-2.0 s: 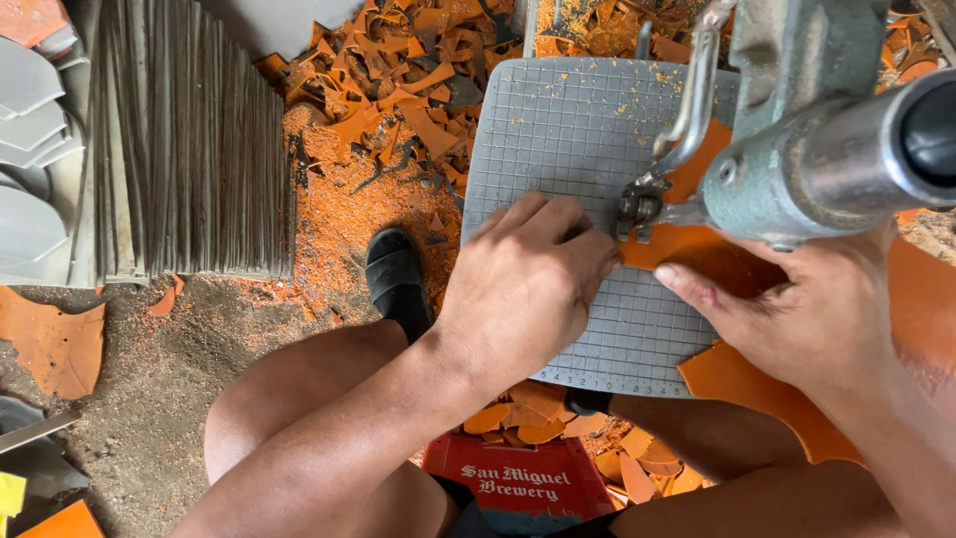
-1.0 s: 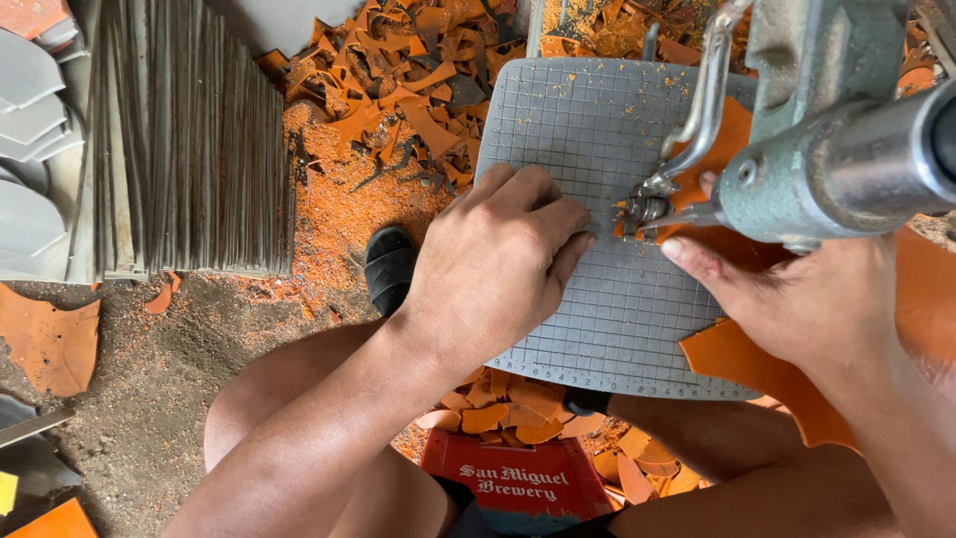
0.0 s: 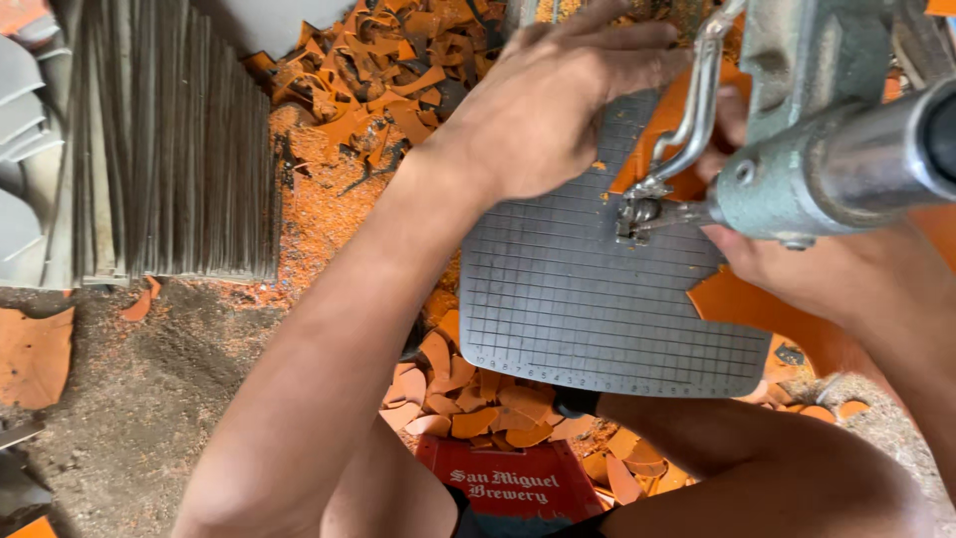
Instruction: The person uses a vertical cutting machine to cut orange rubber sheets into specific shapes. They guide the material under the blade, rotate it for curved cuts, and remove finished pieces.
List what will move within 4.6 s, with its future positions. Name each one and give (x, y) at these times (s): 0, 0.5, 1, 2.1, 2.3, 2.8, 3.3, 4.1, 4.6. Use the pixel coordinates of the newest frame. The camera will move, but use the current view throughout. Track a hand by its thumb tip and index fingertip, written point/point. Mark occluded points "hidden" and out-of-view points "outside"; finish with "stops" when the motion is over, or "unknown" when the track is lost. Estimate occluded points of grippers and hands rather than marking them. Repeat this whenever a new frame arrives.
large orange rubber sheet: (836, 336) (853, 252) (609, 96) (603, 48) (598, 53) (579, 44) (499, 45) (430, 84) (386, 121)
left hand: (570, 122)/(680, 62) (515, 164)/(569, 151) (511, 306)/(543, 304) (544, 245)/(593, 182) (548, 242)/(596, 180) (543, 240)/(598, 175) (547, 273)/(604, 196) (572, 281)/(590, 195) (589, 285)/(586, 196)
right hand: (708, 220)/(714, 158) (741, 401)/(708, 374) (627, 336)/(624, 308) (660, 256)/(668, 234) (662, 255)/(671, 234) (682, 236)/(678, 214) (691, 204)/(693, 194) (698, 198)/(681, 170) (684, 177)/(676, 150)

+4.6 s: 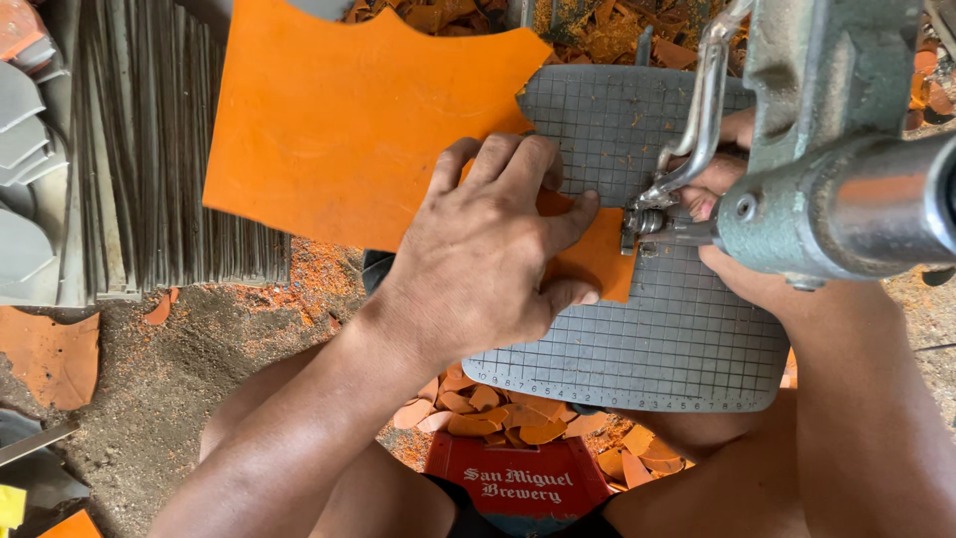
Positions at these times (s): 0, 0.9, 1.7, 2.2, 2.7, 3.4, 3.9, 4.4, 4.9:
large orange rubber sheet: (373, 142) (396, 328) (443, 381) (462, 402) (473, 398) (477, 397) (481, 409) (499, 409) (537, 411)
left hand: (589, 304)/(584, 211) (530, 474)/(534, 356) (437, 532)/(463, 487) outside/(516, 527) outside/(509, 523) outside/(529, 514) outside/(564, 523) outside/(600, 517) outside/(655, 500)
right hand: (690, 186)/(681, 159) (673, 329)/(672, 299) (692, 324)/(679, 288) (667, 323)/(683, 290) (658, 335)/(680, 302) (656, 329)/(673, 291) (663, 334)/(678, 285) (663, 336)/(680, 277) (666, 338)/(683, 279)

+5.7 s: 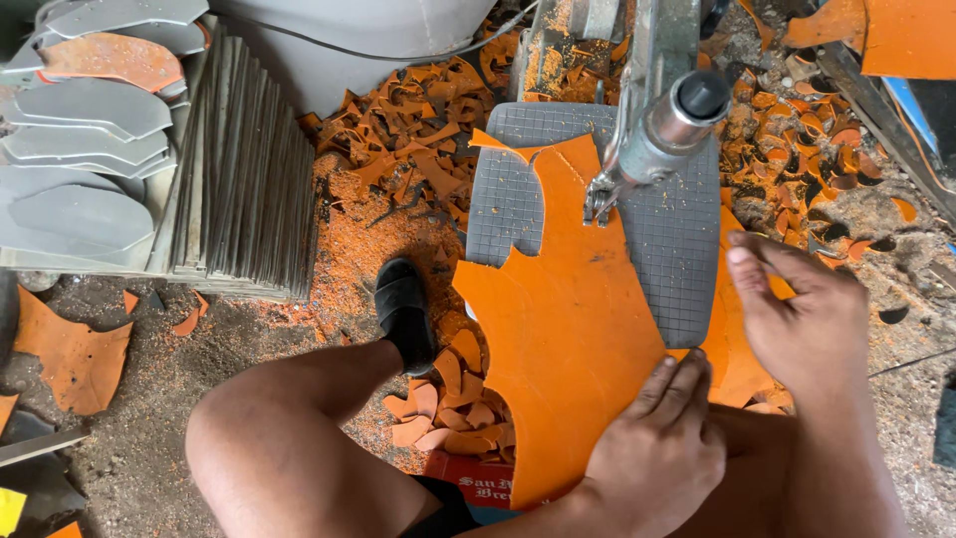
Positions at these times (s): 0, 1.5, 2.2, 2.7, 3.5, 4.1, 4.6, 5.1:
large orange rubber sheet: (571, 329) (621, 287) (696, 261) (703, 234) (714, 204) (725, 173) (698, 205) (724, 179)
small curved orange rubber piece: hidden hidden hidden hidden hidden hidden (559, 172) (585, 131)
left hand: (702, 442)/(685, 416) (837, 342)/(851, 305) (527, 198)/(529, 141) (555, 205)/(534, 137) (567, 169)/(565, 109) (569, 130)/(560, 73) (539, 246)/(543, 188) (570, 176)/(571, 110)
right hand: (737, 254)/(744, 235) (730, 413)/(717, 404) (821, 279)/(780, 288) (668, 227)/(696, 180) (651, 194)/(682, 161) (652, 183)/(684, 126) (675, 182)/(744, 121) (829, 99)/(838, 146)

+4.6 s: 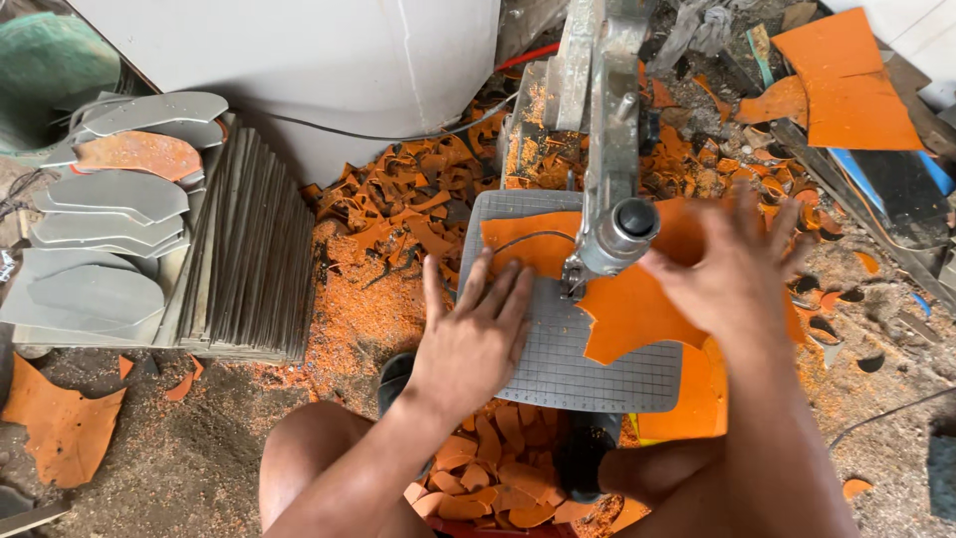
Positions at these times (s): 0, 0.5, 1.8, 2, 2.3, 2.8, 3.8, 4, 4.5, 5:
large orange rubber sheet: (657, 284) (683, 255) (711, 393) (642, 439) (667, 411) (636, 371) (634, 340) (634, 340) (608, 350) (592, 336)
small curved orange rubber piece: (535, 257) (555, 222) hidden hidden hidden hidden hidden hidden hidden hidden
left hand: (520, 323)/(521, 271) (545, 260)/(543, 205) (579, 424)/(569, 363) (585, 455)/(574, 400) (571, 488)/(565, 429) (552, 446)/(548, 382) (608, 419)/(590, 355) (604, 413)/(589, 348) (541, 409)/(538, 339) (628, 434)/(582, 354)
right hand: (638, 261)/(693, 209) (760, 193)/(775, 228) (791, 471)/(813, 463) outside/(692, 525) (656, 504)/(637, 477) (639, 366)/(648, 299) (604, 324)/(603, 254) (601, 321)/(608, 259) (591, 314)/(626, 275) (591, 297)/(616, 260)

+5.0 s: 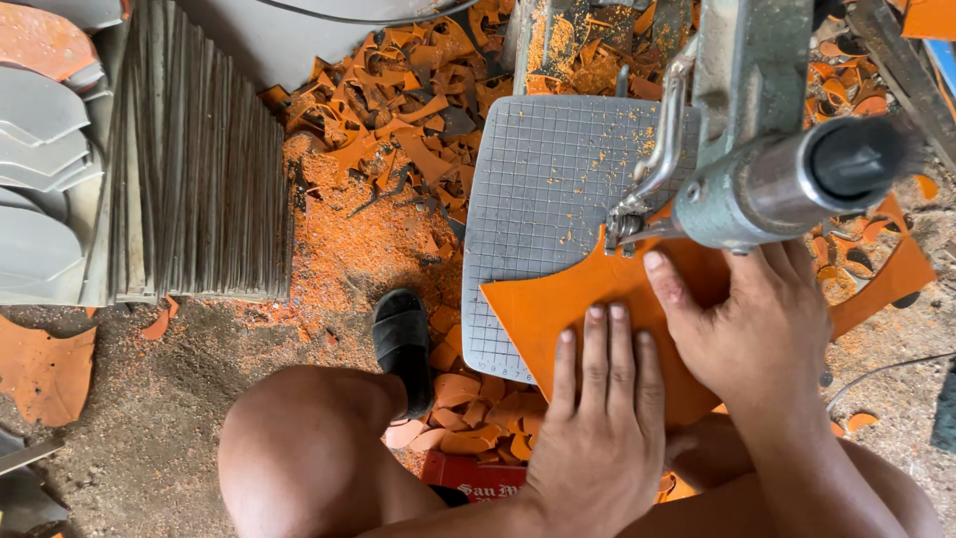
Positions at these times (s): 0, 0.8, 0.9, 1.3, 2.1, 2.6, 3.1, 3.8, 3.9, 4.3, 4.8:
large orange rubber sheet: (650, 314) (640, 318) (635, 316) (578, 289) (552, 246) (550, 231) (558, 212) (579, 180) (585, 172) (607, 151) (631, 136)
left hand: (687, 439)/(632, 337) (608, 431)/(591, 292) (597, 429)/(589, 290) (553, 405)/(507, 274) (596, 369)/(542, 282) (583, 318)/(540, 238) (581, 286)/(542, 203) (575, 226)/(555, 146) (577, 219)/(560, 136) (582, 186)/(580, 106) (596, 146)/(614, 68)
right hand: (654, 262)/(697, 209) (698, 325)/(722, 249) (719, 324)/(727, 256) (749, 359)/(711, 334) (697, 360)/(679, 338) (687, 343)/(676, 324) (681, 330)/(671, 310) (659, 304)/(663, 278) (656, 302)/(663, 273) (645, 291)/(654, 267) (637, 290)/(645, 263)

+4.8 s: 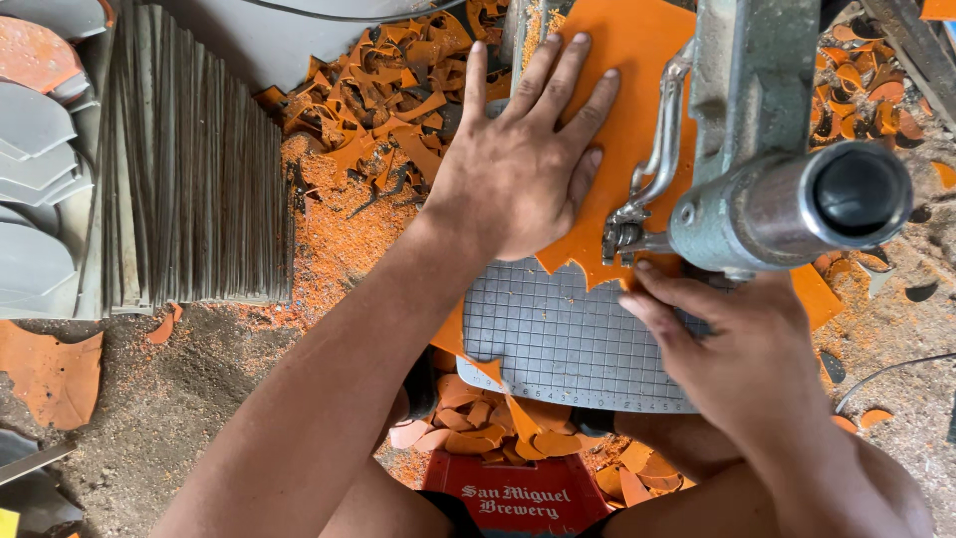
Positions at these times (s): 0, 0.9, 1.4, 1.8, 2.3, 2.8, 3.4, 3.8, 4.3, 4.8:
large orange rubber sheet: (627, 142) (643, 134) (678, 133) (729, 108) (536, 220) (511, 216) (498, 201) (487, 197) (484, 187) (483, 169)
small curved orange rubber piece: hidden (643, 271) (642, 273) (651, 277) (643, 318) (637, 287) (631, 281) (626, 279) (629, 274) (631, 261)
left hand: (591, 152)/(610, 69) (625, 99)/(658, 33) (661, 102)/(696, 50) (667, 95)/(673, 52) (528, 269)/(472, 176) (572, 310)/(551, 228) (571, 302)/(544, 224) (571, 311)/(528, 229) (569, 281)/(517, 200) (559, 249)/(515, 167)
right hand: (635, 303)/(643, 276) (626, 305)/(647, 257) (616, 308)/(651, 259) (624, 321)/(647, 266) (662, 364)/(669, 323) (669, 309)/(661, 279) (685, 292)/(662, 263) (663, 293)/(661, 263) (650, 295)/(657, 262) (649, 284)/(658, 248)

